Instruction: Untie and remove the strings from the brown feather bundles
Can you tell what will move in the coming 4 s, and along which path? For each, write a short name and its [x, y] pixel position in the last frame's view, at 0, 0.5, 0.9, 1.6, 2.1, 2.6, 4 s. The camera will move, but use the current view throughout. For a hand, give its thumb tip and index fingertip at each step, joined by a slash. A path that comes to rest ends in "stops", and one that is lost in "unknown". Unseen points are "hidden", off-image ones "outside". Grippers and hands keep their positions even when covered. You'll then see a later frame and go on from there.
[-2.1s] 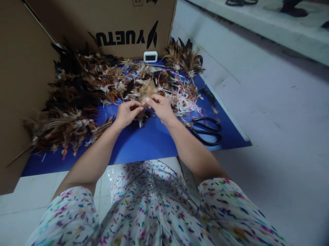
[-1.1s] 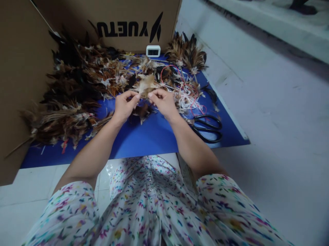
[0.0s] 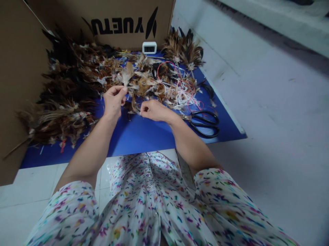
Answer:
small bunch of tan feathers: [127, 75] [132, 79] [143, 83] [146, 84] [147, 83] [147, 84] [139, 81]
left hand: [128, 86]/[124, 91] [132, 89]/[127, 92] [141, 95]/[135, 95] [143, 95]/[138, 96] [144, 95]/[139, 97] [145, 96]/[140, 98] [141, 92]/[135, 96]
right hand: [141, 113]/[142, 116] [139, 101]/[143, 93] [143, 90]/[149, 92] [143, 91]/[147, 92] [141, 92]/[147, 96] [138, 88]/[150, 97] [145, 89]/[147, 93]

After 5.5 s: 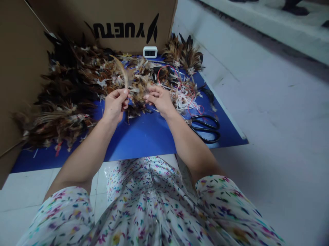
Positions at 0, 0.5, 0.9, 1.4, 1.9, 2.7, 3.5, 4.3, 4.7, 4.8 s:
small bunch of tan feathers: [125, 77] [130, 81] [137, 86] [140, 86] [139, 86] [137, 84] [116, 73] [124, 77] [127, 79] [128, 80]
dark brown feather: hidden hidden hidden hidden hidden hidden [130, 113] [139, 84] [151, 81] [155, 84]
left hand: [131, 88]/[128, 93] [136, 92]/[132, 96] [140, 96]/[136, 100] [142, 99]/[138, 103] [142, 100]/[138, 104] [139, 97]/[135, 101] [125, 84]/[123, 90] [133, 90]/[129, 95] [134, 92]/[131, 96] [135, 93]/[131, 97]
right hand: [144, 96]/[147, 91] [145, 91]/[149, 91] [139, 97]/[143, 95] [138, 99]/[141, 99] [137, 99]/[141, 98] [137, 99]/[141, 100] [139, 109]/[139, 112] [140, 98]/[144, 96] [144, 96]/[148, 97] [144, 95]/[148, 96]

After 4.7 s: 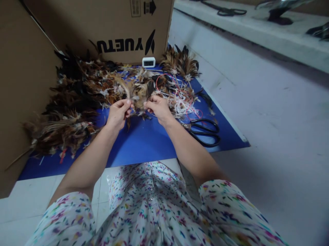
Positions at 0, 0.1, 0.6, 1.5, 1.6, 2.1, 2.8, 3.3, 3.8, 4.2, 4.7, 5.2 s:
small bunch of tan feathers: [127, 89] [128, 89] [138, 94] [141, 95] [141, 95] [142, 95] [116, 82] [114, 81] [115, 81] [117, 83] [129, 88] [138, 94]
dark brown feather: [150, 90] [153, 92] [155, 91] [154, 92] [154, 92] [152, 94] [125, 75] [122, 73] [124, 73] [127, 76] [140, 84] [148, 92]
slender brown feather: [129, 124] [129, 124] [129, 124] [129, 124] [129, 124] [129, 124] [129, 124] [135, 125] [131, 129] [129, 120] [135, 104] [130, 108]
left hand: [134, 100]/[131, 103] [135, 101]/[131, 104] [140, 104]/[135, 108] [140, 106]/[137, 110] [140, 106]/[137, 110] [140, 106]/[138, 110] [124, 92]/[122, 98] [121, 90]/[120, 97] [123, 91]/[120, 98] [124, 93]/[123, 99] [135, 101]/[131, 105] [136, 111]/[136, 109]
right hand: [143, 103]/[147, 104] [143, 102]/[147, 103] [144, 98]/[152, 106] [139, 99]/[147, 106] [140, 101]/[146, 106] [142, 105]/[146, 109] [135, 117]/[130, 117] [140, 121]/[136, 124] [138, 127]/[139, 129] [137, 119]/[137, 121] [138, 104]/[140, 103] [135, 114]/[136, 111]

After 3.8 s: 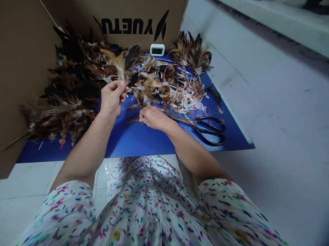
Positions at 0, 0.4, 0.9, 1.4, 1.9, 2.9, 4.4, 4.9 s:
small bunch of tan feathers: [120, 66] [123, 68] [135, 76] [144, 84] stops
dark brown feather: [132, 57] [134, 60] [148, 71] [156, 82] [157, 81] [157, 80] [155, 78] [154, 77]
slender brown feather: [134, 121] [133, 111] [142, 93] [135, 97] [143, 89] hidden hidden hidden
left hand: [128, 78]/[125, 86] [129, 81]/[127, 87] [141, 90]/[135, 95] [140, 102]/[141, 100] [144, 96]/[142, 100] [149, 98]/[145, 101] stops
right hand: [141, 119]/[141, 121] [141, 111]/[141, 113] [145, 94]/[146, 93] [140, 105]/[140, 102] [142, 99]/[145, 95] [148, 92]/[150, 91] [150, 90]/[153, 88] [149, 92]/[150, 91]

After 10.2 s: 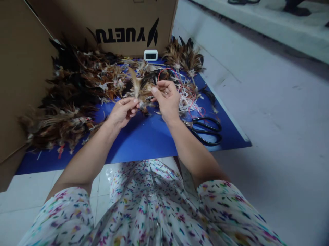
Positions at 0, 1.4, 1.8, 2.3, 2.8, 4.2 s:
small bunch of tan feathers: [137, 85] [125, 79] [126, 80] [130, 82] [132, 83] [139, 88]
dark brown feather: [147, 79] [131, 72] [133, 72] [137, 74] [139, 75] [150, 85]
left hand: [141, 102]/[137, 104] [134, 92]/[129, 98] [135, 94]/[131, 99] [137, 96]/[134, 98] [137, 96]/[135, 99] [143, 102]/[139, 107]
right hand: [151, 88]/[153, 82] [145, 102]/[145, 99] [144, 97]/[144, 98] [148, 103]/[146, 106] [143, 101]/[141, 103] [145, 98]/[143, 101]

